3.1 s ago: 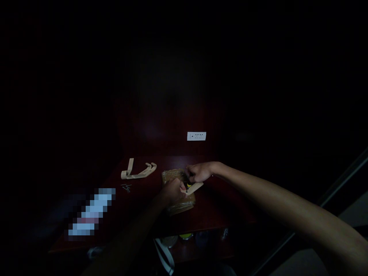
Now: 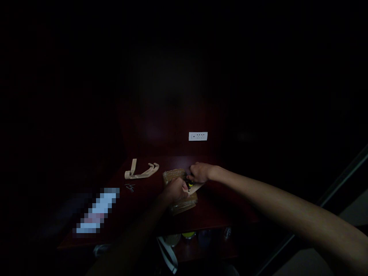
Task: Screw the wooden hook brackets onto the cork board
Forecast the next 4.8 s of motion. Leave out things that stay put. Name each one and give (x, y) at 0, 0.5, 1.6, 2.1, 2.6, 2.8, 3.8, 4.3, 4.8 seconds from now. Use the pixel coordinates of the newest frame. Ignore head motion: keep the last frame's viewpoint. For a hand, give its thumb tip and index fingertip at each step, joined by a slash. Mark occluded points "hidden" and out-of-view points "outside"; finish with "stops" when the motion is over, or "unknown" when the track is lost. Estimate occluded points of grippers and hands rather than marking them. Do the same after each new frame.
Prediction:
yellow and black screwdriver: (190, 182) (189, 180) (203, 208) (204, 208) (203, 211) (199, 209) (197, 209) (206, 209) (209, 214)
wooden hook bracket: (191, 191) (182, 194) (186, 218) (186, 218) (186, 219) (186, 218) (185, 218) (188, 216) (189, 218)
plastic-wrapped cork board: (180, 192) (179, 191) (180, 198) stops
left hand: (188, 195)/(187, 192) (181, 203)/(177, 194) (179, 224)/(182, 210) (180, 226)/(183, 212) stops
right hand: (187, 179)/(193, 176) (188, 186)/(187, 181) (206, 214)/(201, 210) (208, 214)/(202, 212) (207, 217)/(201, 214) (206, 215)/(200, 213) (197, 213)/(201, 208) (204, 209)/(208, 211) (211, 217)/(210, 217)

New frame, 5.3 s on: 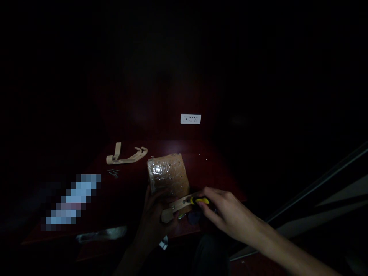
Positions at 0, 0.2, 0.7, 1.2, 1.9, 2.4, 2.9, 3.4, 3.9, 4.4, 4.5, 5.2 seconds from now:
yellow and black screwdriver: (200, 200) (197, 200) (182, 190) (170, 182) (168, 182) (168, 182) (167, 185) (169, 185) (169, 184) (172, 183) (172, 182) (185, 191)
wooden hook bracket: (180, 204) (179, 207) (176, 210) (173, 192) (178, 191) (178, 191) (176, 192) (178, 192) (177, 191) (177, 191) (177, 190) (177, 200)
left hand: (173, 211)/(174, 200) (173, 211)/(174, 200) (172, 211)/(173, 199) (171, 199)/(164, 181) (170, 196)/(165, 185) (170, 196)/(165, 184) (170, 196)/(166, 185) (170, 195)/(165, 184) (170, 195)/(165, 185) (170, 195)/(163, 183) (171, 195)/(163, 183) (172, 203)/(170, 194)

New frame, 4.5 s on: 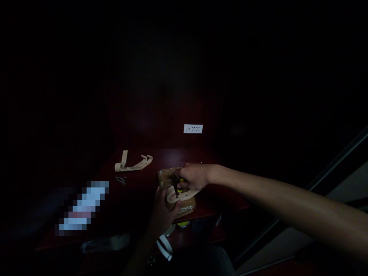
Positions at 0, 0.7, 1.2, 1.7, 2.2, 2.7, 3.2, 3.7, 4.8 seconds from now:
yellow and black screwdriver: (181, 186) (194, 193) (184, 193) (181, 194) (181, 190) (183, 181) (196, 190) (194, 192) (197, 190)
wooden hook bracket: (183, 195) (185, 204) (182, 203) (182, 204) (181, 202) (183, 196) (185, 200) stops
left hand: (177, 200)/(170, 189) (180, 207)/(178, 198) (178, 208)/(175, 196) (177, 209)/(173, 195) (177, 206)/(172, 192) (177, 200)/(172, 189) (176, 207)/(175, 193) (177, 209)/(178, 196) (177, 207)/(177, 195)
right hand: (180, 188)/(181, 183) (193, 195)/(195, 191) (191, 196)/(183, 194) (188, 195)/(178, 198) (179, 195)/(182, 191) (179, 181)/(188, 180) (198, 189)/(198, 186) (196, 196)/(196, 193) (191, 187)/(200, 192)

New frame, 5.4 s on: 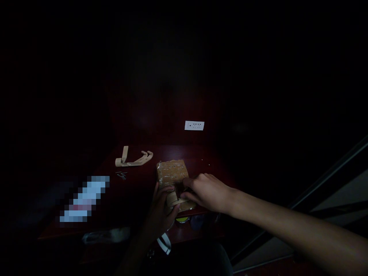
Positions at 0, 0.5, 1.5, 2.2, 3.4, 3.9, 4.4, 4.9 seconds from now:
yellow and black screwdriver: (185, 192) (183, 191) (194, 187) (195, 189) (189, 189) (185, 192) (185, 192) (200, 190)
right hand: (184, 195)/(187, 189) (184, 197)/(180, 193) (193, 189)/(198, 186) (198, 192)/(196, 191) (189, 194)/(189, 188) (187, 195)/(185, 194) (182, 197)/(187, 191) (199, 195)/(200, 191)

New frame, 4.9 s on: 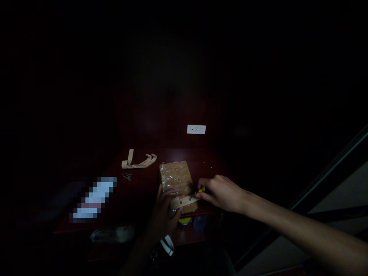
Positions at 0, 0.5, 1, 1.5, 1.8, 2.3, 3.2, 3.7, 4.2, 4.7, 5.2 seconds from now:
yellow and black screwdriver: (201, 190) (201, 195) (199, 195) (201, 192) (192, 198) (191, 200) (190, 198) (202, 196) (200, 197) (201, 193) (201, 193)
right hand: (199, 195)/(200, 192) (202, 199)/(201, 198) (198, 198)/(201, 196) (200, 197)/(200, 195) (192, 203)/(191, 198) (193, 204)/(190, 201) (192, 203)/(190, 199) (203, 200)/(201, 198) (203, 199)/(200, 200) (206, 200)/(195, 199) (206, 199)/(196, 198)

